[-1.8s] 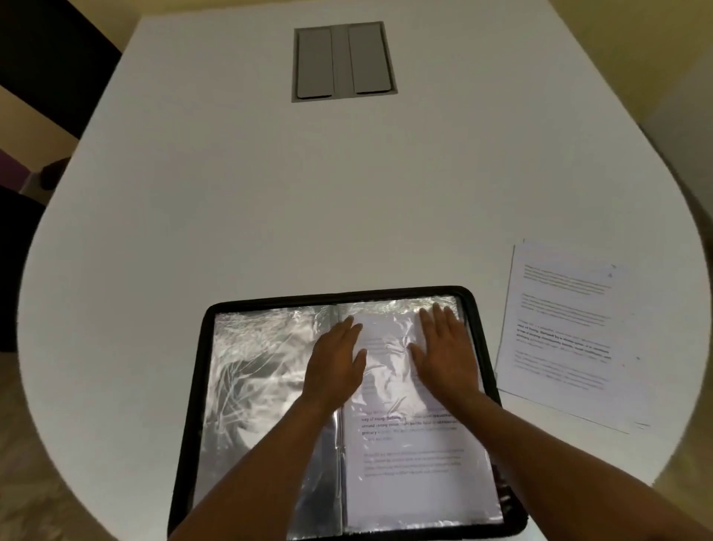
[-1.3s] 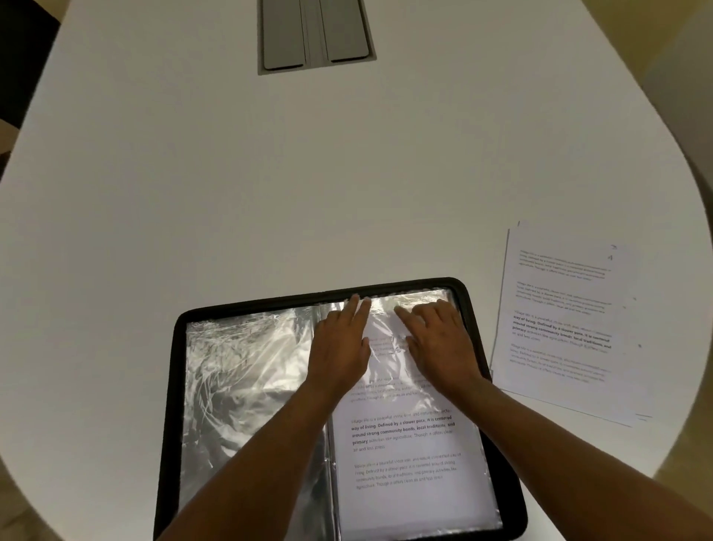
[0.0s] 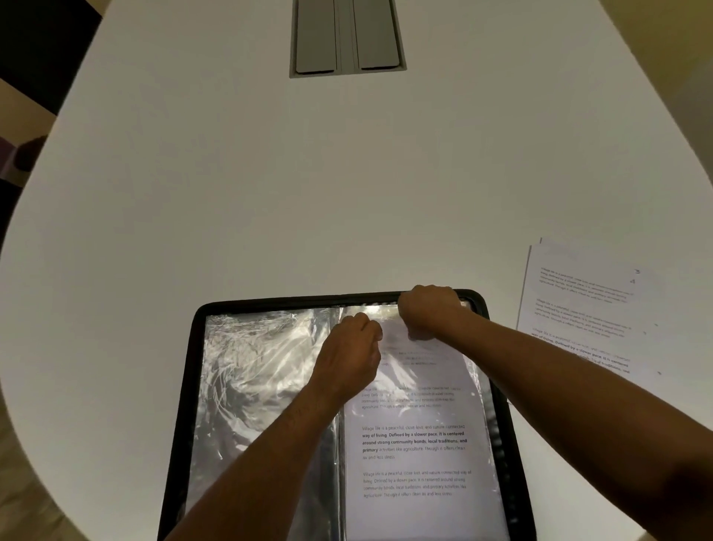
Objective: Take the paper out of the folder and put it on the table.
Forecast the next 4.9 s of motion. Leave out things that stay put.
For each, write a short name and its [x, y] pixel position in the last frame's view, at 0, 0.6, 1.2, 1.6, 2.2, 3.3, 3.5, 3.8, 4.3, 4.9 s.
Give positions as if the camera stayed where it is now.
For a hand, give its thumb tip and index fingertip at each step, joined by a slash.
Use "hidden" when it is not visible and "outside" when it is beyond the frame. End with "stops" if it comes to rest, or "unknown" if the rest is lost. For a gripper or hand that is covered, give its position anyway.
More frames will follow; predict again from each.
printed paper sheet: [417, 424] [403, 246] [601, 182] [601, 333] [584, 338] stops
clear plastic sleeve: [418, 418] [417, 415] [424, 418] [427, 412] [430, 420] [249, 444] [270, 434] [262, 400] stops
left hand: [372, 341]/[377, 338] [395, 331]/[399, 320] [416, 336]/[416, 326] [455, 332]/[454, 326] [443, 327]/[465, 327] [225, 397]/[210, 413] [178, 384]/[155, 391] [323, 373]/[318, 348] [375, 346]/[376, 305] [370, 343]/[375, 341]
right hand: [413, 330]/[411, 311] [437, 157]/[440, 154] outside [650, 249]/[648, 257] [540, 292]/[537, 305] [209, 455]/[212, 452] [254, 462]/[266, 473] [378, 366]/[381, 335] [438, 350]/[433, 322] [407, 315]/[421, 322]

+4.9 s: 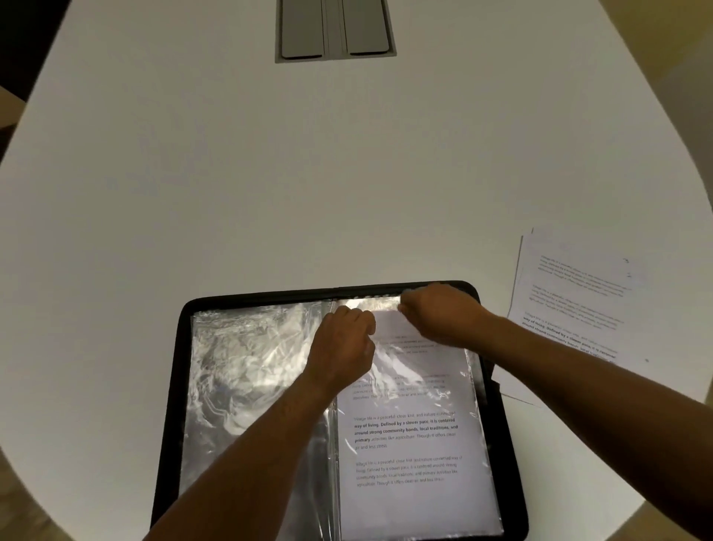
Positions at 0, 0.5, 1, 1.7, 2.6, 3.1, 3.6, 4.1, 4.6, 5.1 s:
printed paper sheet: [408, 418] [411, 419] [410, 246] [575, 250] [577, 324] stops
clear plastic sleeve: [410, 413] [411, 412] [413, 415] [425, 415] [447, 409] [329, 451] [248, 453] [246, 414] stops
left hand: [363, 337]/[368, 335] [363, 332]/[370, 327] [392, 332]/[396, 321] [439, 315]/[444, 304] [426, 306]/[445, 300] [332, 280]/[310, 269] [198, 409]/[175, 389] [279, 386]/[260, 347] [261, 353]/[228, 323] [282, 331]/[239, 300]
right hand: [401, 307]/[414, 314] [407, 316]/[404, 302] [449, 151]/[449, 145] [676, 186]/[671, 193] [504, 302]/[509, 316] [333, 412]/[344, 427] [239, 455]/[247, 409] [280, 463]/[294, 398] [271, 459]/[280, 392] [326, 373]/[329, 334]

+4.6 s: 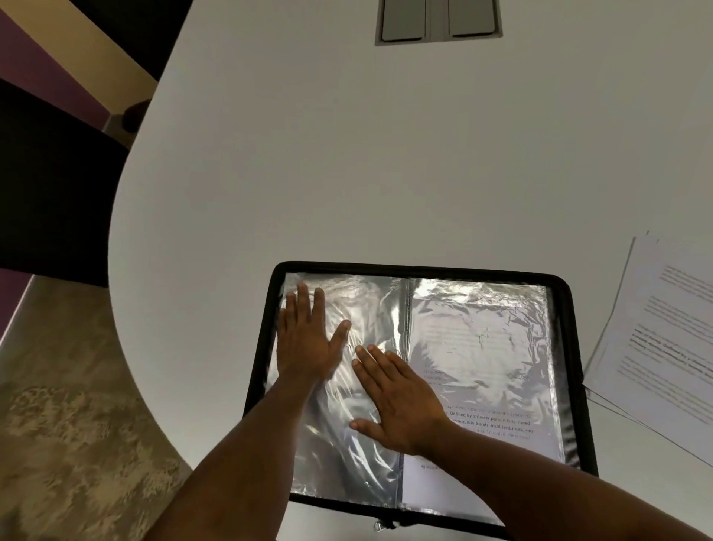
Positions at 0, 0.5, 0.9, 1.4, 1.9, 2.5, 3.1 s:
printed paper sheet: [474, 396] [474, 396] [474, 396] [474, 396] [483, 402] [479, 402] [480, 368]
left hand: [344, 321]/[315, 290] [367, 303]/[330, 269] [443, 325]/[439, 293] [441, 315]/[443, 312] [438, 310]/[440, 313] [442, 307]/[444, 308] [445, 308]/[451, 303]
right hand: [349, 419]/[358, 361] [407, 348]/[413, 312] [500, 325]/[513, 298] [485, 343]/[500, 346] [489, 300]/[484, 289] [483, 291]/[481, 282] [487, 278]/[487, 266]

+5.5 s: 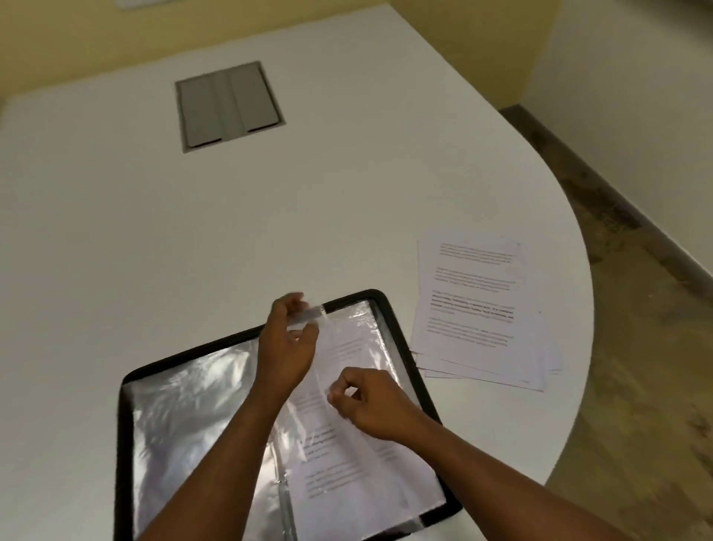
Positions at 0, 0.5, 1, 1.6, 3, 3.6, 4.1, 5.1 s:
printed paper sheet: hidden [321, 420] [321, 420] [321, 420] [340, 424] [281, 283] [310, 181] [451, 301]
clear plastic sleeve: [340, 418] [152, 479] [204, 477] [191, 430] stops
clear plastic sleeve: hidden [332, 414] [332, 414] [332, 414] [339, 417] [342, 416] [347, 420] [350, 408]
left hand: [313, 321]/[304, 297] [166, 428]/[173, 434] [116, 458]/[111, 444] [290, 365]/[282, 331] [287, 351]/[295, 345] [300, 344]/[306, 332] [313, 341]/[317, 332] [351, 323]/[354, 317]
right hand: [327, 393]/[333, 400] [148, 479]/[141, 456] [259, 445]/[256, 416] [347, 353]/[346, 329] [339, 341]/[331, 318] [288, 204]/[294, 200] [377, 116]/[384, 120] [454, 236]/[457, 244]

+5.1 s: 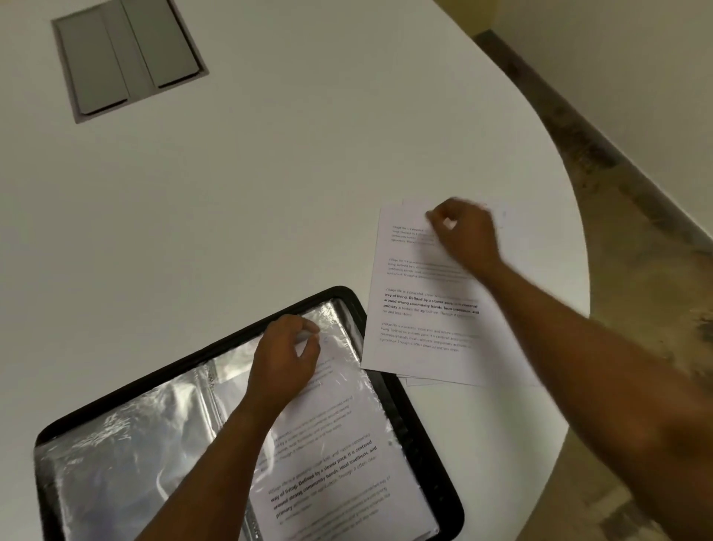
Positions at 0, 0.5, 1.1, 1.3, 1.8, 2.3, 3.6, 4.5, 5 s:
printed paper sheet: hidden hidden outside outside outside outside [290, 448] [243, 144] [444, 296]
clear plastic sleeve: [323, 435] [318, 460] outside outside [144, 441] stops
left hand: [314, 338]/[316, 331] [262, 349]/[275, 341] [87, 490]/[95, 463] [57, 529]/[54, 513] [159, 439]/[132, 413] [256, 398]/[232, 357] [226, 376]/[232, 363] [274, 372]/[255, 336] [307, 386]/[280, 346]
right hand: [429, 215]/[434, 224] [303, 417]/[310, 415] outside/[72, 540] outside/[113, 536] [300, 382]/[298, 332] [318, 373]/[299, 342] [275, 342]/[273, 315] [350, 27]/[352, 29] [461, 201]/[459, 205]

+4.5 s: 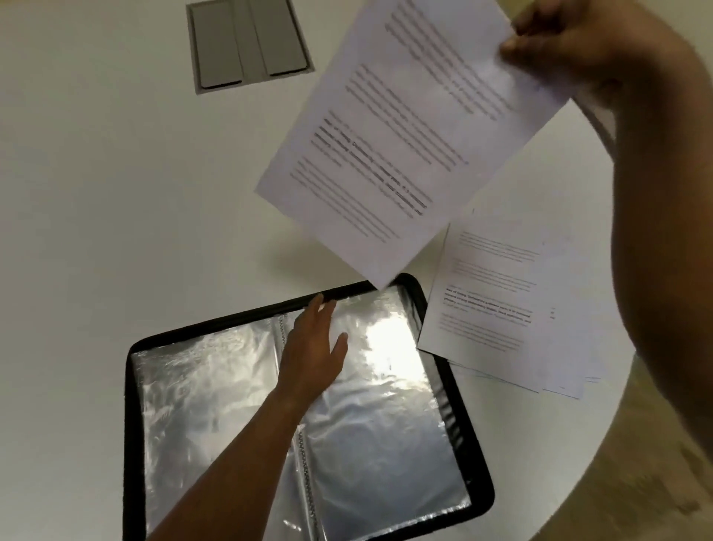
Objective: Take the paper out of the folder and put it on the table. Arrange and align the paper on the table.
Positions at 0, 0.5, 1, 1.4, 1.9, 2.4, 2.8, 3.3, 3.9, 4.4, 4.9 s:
stack of printed papers: [504, 307] [504, 307] [504, 307] [522, 299] [538, 301] [582, 223] [604, 193] [599, 184] [579, 177] [446, 167] [276, 200]
printed paper sheet: [407, 128] [505, 298] [497, 300] [498, 301] hidden hidden hidden hidden hidden hidden hidden
left hand: [345, 333]/[332, 299] [369, 352]/[346, 314] [393, 340]/[369, 307] [473, 290]/[448, 259] [498, 290]/[469, 271] [487, 238]/[501, 226] [494, 219]/[492, 187] [498, 203]/[505, 175] [491, 216]/[495, 191] [384, 190]/[392, 174] [231, 220]/[231, 203]
right hand: [507, 53]/[502, 54] [537, 216]/[534, 220] [545, 211]/[558, 209] [580, 293]/[603, 300] [563, 310]/[566, 299] [604, 252]/[601, 231] [616, 220]/[629, 197] [609, 207]/[616, 185] [588, 213]/[589, 190] [477, 169]/[467, 160] [317, 197]/[314, 190]

